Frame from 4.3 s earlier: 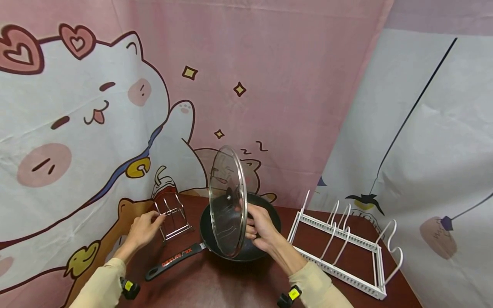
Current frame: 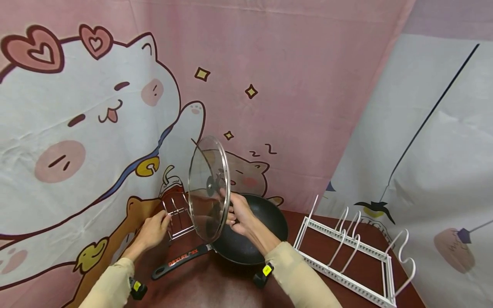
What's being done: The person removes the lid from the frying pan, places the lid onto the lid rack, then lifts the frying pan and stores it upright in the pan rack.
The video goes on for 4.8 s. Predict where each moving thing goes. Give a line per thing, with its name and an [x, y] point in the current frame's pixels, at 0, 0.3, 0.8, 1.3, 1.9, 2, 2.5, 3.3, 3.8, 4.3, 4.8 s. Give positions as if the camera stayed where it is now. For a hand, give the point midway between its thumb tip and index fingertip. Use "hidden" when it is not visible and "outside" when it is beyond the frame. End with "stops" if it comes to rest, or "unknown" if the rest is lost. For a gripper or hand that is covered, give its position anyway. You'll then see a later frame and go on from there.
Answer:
glass pan lid: [209, 189] [206, 187] [201, 188] [198, 189] [197, 189] [197, 190] [196, 190] [192, 191] [190, 192] [186, 194] [185, 196]
right hand: [227, 196] [225, 195] [218, 194] [214, 195] [214, 195] [214, 195] [213, 195] [211, 196] [207, 196] [204, 198] [202, 199]

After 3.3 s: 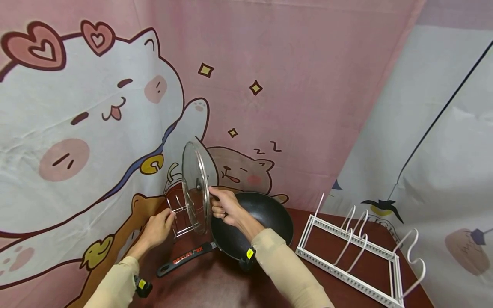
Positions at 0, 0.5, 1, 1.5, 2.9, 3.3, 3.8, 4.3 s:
glass pan lid: [196, 189] [194, 190] [190, 193] [189, 194] [186, 192] stops
right hand: [215, 194] [211, 195] [209, 196] stops

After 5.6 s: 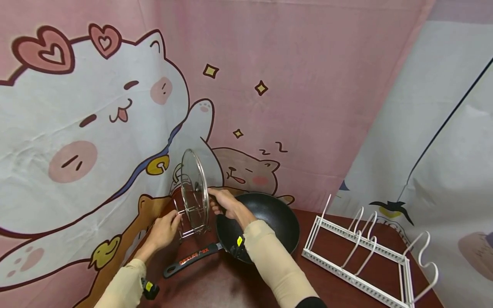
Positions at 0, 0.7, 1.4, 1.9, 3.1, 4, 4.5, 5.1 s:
right hand: [212, 195] [211, 196] [214, 194] [217, 195] [229, 198] [240, 210] [244, 220] [254, 231]

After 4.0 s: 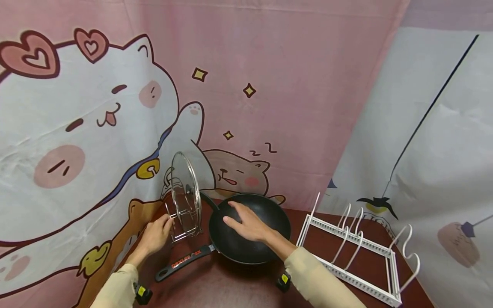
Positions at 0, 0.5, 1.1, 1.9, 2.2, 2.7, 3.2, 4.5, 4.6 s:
right hand: [232, 210] [236, 220] [246, 231] [260, 241] [266, 243] [276, 247] [281, 249] [286, 251] [286, 251]

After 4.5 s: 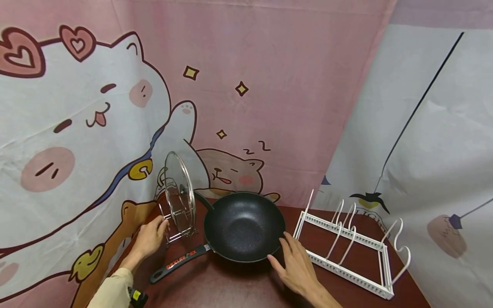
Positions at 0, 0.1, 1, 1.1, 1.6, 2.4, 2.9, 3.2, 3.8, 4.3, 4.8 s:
left hand: [172, 225] [172, 225] [172, 226] [172, 226] [175, 235] [183, 234] [192, 241] [197, 249] [201, 253] [202, 256] [199, 259]

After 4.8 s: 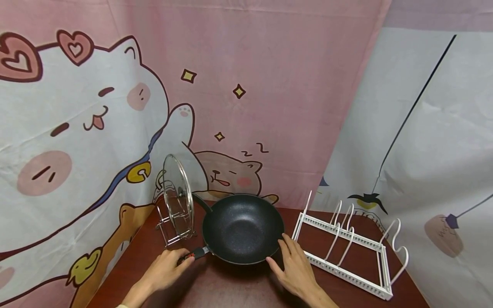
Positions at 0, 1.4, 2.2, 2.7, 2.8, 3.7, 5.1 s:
left hand: [197, 262] [200, 267] [201, 271] [203, 273] [203, 272] [209, 277] [215, 284]

